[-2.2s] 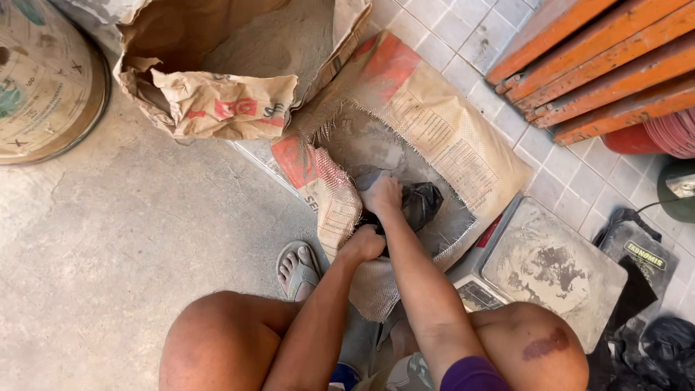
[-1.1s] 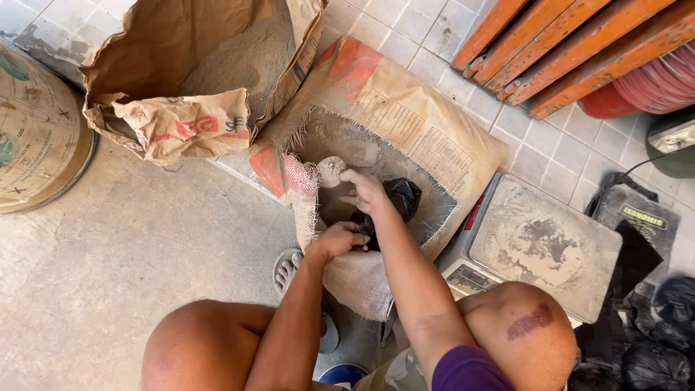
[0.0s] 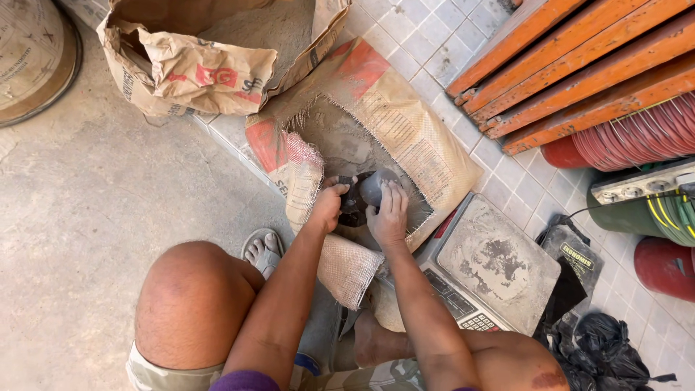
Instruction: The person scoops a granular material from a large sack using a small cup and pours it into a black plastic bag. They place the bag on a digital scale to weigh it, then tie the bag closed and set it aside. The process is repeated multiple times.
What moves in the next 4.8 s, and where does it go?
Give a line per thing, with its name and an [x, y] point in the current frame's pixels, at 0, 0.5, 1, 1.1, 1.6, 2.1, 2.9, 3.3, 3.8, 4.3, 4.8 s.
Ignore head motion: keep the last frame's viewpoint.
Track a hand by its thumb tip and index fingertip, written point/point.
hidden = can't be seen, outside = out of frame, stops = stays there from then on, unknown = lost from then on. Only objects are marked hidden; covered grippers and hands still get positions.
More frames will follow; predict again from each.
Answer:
small gray plastic cup: [377, 188] [417, 178] [375, 239] [376, 237] [386, 169] [317, 156] [306, 169] [377, 167] [389, 204] [390, 208] [391, 211]
open black plastic bag: [353, 201] [367, 197] [367, 205] [367, 203] [349, 197] [354, 200] [356, 200] [354, 198] [359, 201] [363, 203] [354, 207]
left hand: [349, 187]/[347, 181] [353, 189]/[344, 179] [355, 189]/[353, 175] [355, 191]/[355, 178] [332, 218]/[331, 221] [318, 224]/[323, 221] [328, 225]/[327, 221] [346, 189]/[347, 193] [356, 190]/[357, 187] [348, 192]/[347, 184] [346, 175]/[341, 163]
right hand: [376, 205]/[385, 183] [403, 190]/[433, 178] [375, 236]/[383, 230] [375, 237]/[382, 231] [372, 171]/[393, 163] [304, 162]/[330, 149] [297, 161]/[308, 160] [387, 169]/[385, 168] [408, 201]/[411, 200] [390, 202]/[393, 201] [403, 226]/[412, 203]

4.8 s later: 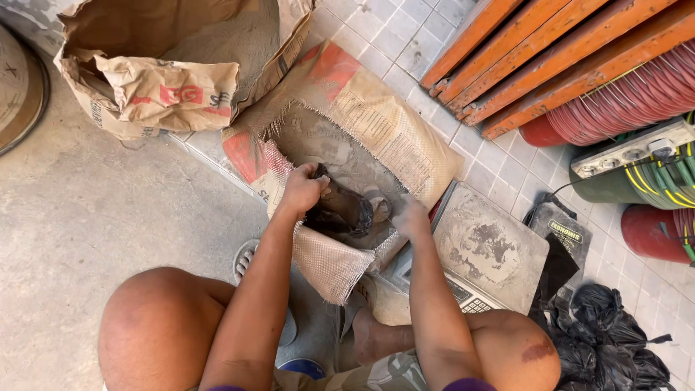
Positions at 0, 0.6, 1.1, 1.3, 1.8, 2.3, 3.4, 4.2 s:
small gray plastic cup: [379, 209] [379, 206] [378, 199] [366, 193] [377, 188] [336, 203] hidden hidden
left hand: [328, 178]/[323, 167] [332, 185]/[322, 173] [322, 186]/[319, 185] [319, 184]/[318, 184] [310, 190]/[310, 195] [331, 180]/[333, 178] [339, 188]/[337, 184] [317, 164]/[317, 162]
right hand: [392, 221]/[398, 198] [376, 220]/[391, 198] [368, 204]/[383, 190] [352, 201]/[378, 180] [359, 201]/[382, 179] [329, 222]/[334, 198] [381, 210]/[395, 199] [369, 193]/[382, 195]

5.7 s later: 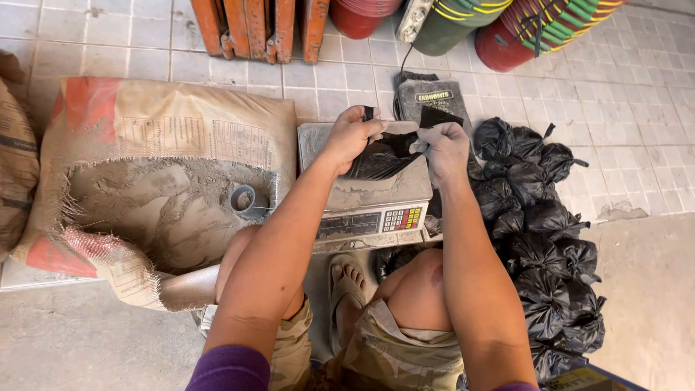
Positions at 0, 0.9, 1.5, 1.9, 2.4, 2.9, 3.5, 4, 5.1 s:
small gray plastic cup: [245, 201] [245, 201] [245, 201] [245, 201] [245, 201] [245, 201] [249, 202] [231, 208] [247, 190]
open black plastic bag: [384, 154] [380, 163] [380, 164] [380, 164] [348, 155] [189, 194] [174, 226] [172, 233] [174, 221]
left hand: [384, 126]/[380, 116] [377, 151]/[369, 148] [378, 150]/[370, 150] [379, 149]/[371, 150] [336, 119]/[329, 127] [153, 172]/[158, 176] [148, 213]/[149, 213] [153, 209]/[149, 215] [166, 230]/[165, 228]
right hand: [416, 130]/[427, 132] [394, 159]/[409, 143] [394, 161]/[411, 145] [393, 164]/[412, 146] [378, 117]/[380, 120] [203, 160]/[205, 159] [244, 217]/[247, 189] [233, 220]/[226, 203] [236, 190]/[242, 179]

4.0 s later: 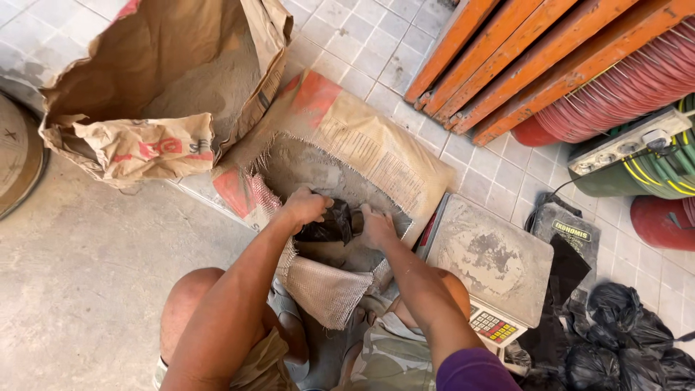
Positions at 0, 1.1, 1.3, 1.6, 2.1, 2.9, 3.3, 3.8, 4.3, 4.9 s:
small gray plastic cup: [358, 223] [383, 217] [391, 185] [333, 207] [343, 201] [360, 191] [387, 210] [380, 219] [374, 228] [374, 228]
open black plastic bag: [327, 222] [335, 214] [335, 216] [318, 220] [331, 209] [330, 213] [334, 210] [336, 217] [340, 212] [406, 216]
left hand: [333, 198]/[316, 197] [328, 217]/[322, 214] [326, 230]/[321, 218] [321, 232]/[313, 220] [323, 229]/[316, 214] [308, 224]/[306, 216] [314, 207]/[307, 212] [320, 208]/[317, 218] [342, 191]/[326, 183] [412, 180]/[405, 175]
right hand: [361, 235]/[364, 219] [383, 215]/[390, 208] [375, 204]/[389, 178] [319, 220]/[324, 194] [336, 225]/[338, 218] [350, 216]/[355, 176] [374, 230]/[390, 203] [340, 214]/[351, 210] [360, 177]/[364, 176] [439, 200]/[440, 201]

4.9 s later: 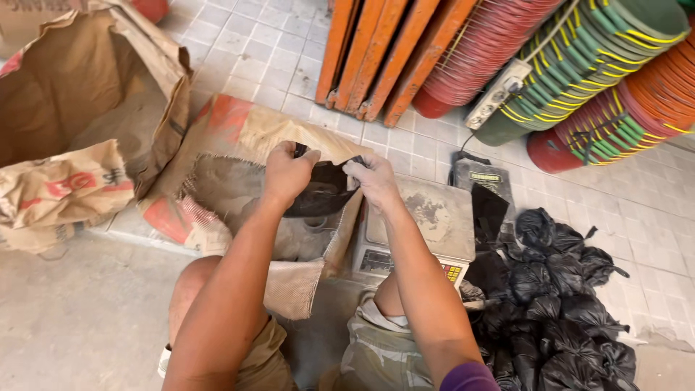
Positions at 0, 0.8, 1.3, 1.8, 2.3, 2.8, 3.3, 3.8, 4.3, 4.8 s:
small gray plastic cup: [315, 220] [315, 220] [315, 220] [315, 220] [315, 220] [315, 220] [309, 211] [303, 202] [324, 213] [277, 207]
open black plastic bag: [321, 189] [456, 217] [463, 214] [455, 210] [345, 192] [267, 227] [267, 221] [264, 218] [266, 221] [272, 235]
left hand: [313, 156]/[309, 155] [460, 197]/[456, 194] [462, 205]/[457, 203] [463, 189]/[457, 194] [329, 163]/[326, 167] [250, 222]/[244, 214] [249, 212]/[243, 221] [248, 215]/[243, 222] [253, 215]/[251, 222] [264, 234]/[255, 226]
right hand: [344, 168]/[347, 170] [474, 213]/[482, 211] [470, 215]/[486, 209] [473, 196]/[474, 199] [371, 163]/[377, 164] [282, 206]/[282, 200] [309, 230]/[307, 205] [301, 211]/[295, 185] [321, 210]/[317, 202] [271, 223]/[262, 187]

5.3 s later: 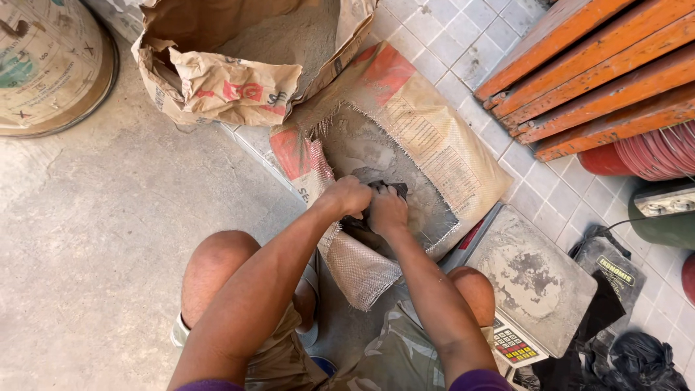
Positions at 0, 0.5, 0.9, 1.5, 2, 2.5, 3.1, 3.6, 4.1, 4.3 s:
small gray plastic cup: [384, 198] [372, 200] [433, 195] [417, 224] stops
open black plastic bag: [369, 203] [372, 209] [380, 208] [381, 208] [382, 208] [401, 211] [605, 301] [584, 309] [598, 315] [589, 311]
left hand: [373, 210]/[362, 203] [364, 209]/[355, 199] [367, 210]/[360, 207] [372, 194]/[369, 206] [370, 194]/[367, 203] [403, 175]/[388, 172] [624, 275]/[624, 270] [600, 297]/[587, 282] [606, 305]/[594, 275] [601, 300]/[589, 276]
right hand: [373, 215]/[374, 197] [360, 213]/[369, 186] [421, 212]/[438, 190] [402, 228]/[416, 199] [393, 214]/[410, 205] [422, 197]/[428, 201] [642, 309]/[647, 314] [598, 317]/[609, 321] [613, 324]/[644, 338] [607, 320]/[624, 332]

